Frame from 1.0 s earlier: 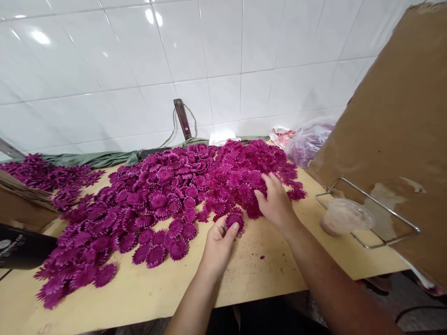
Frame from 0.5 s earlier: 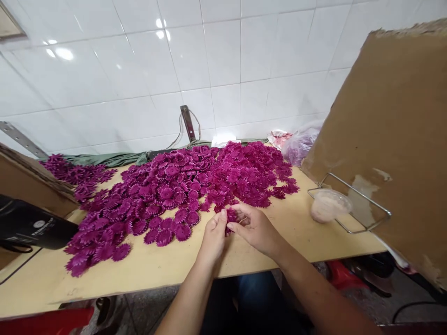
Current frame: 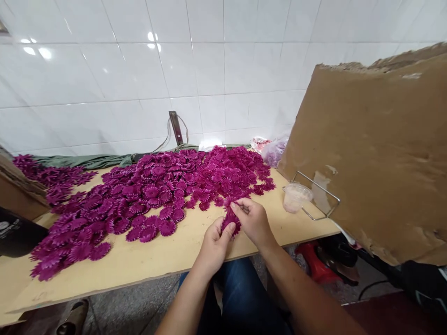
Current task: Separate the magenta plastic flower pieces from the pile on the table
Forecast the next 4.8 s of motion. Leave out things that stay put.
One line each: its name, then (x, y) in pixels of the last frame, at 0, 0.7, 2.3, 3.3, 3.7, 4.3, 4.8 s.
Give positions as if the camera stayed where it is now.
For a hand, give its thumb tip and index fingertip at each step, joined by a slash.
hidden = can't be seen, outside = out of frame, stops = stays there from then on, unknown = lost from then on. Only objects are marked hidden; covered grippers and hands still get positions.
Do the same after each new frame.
stack of magenta plastic flower pieces: (232, 221) (216, 206) (214, 193) (205, 208) (208, 208) (210, 212) (216, 208)
left hand: (243, 228)/(239, 236) (225, 199)/(218, 208) (220, 187)/(218, 192) (208, 201)/(207, 214) (208, 204)/(210, 213) (208, 206)/(209, 219) (213, 204)/(215, 203)

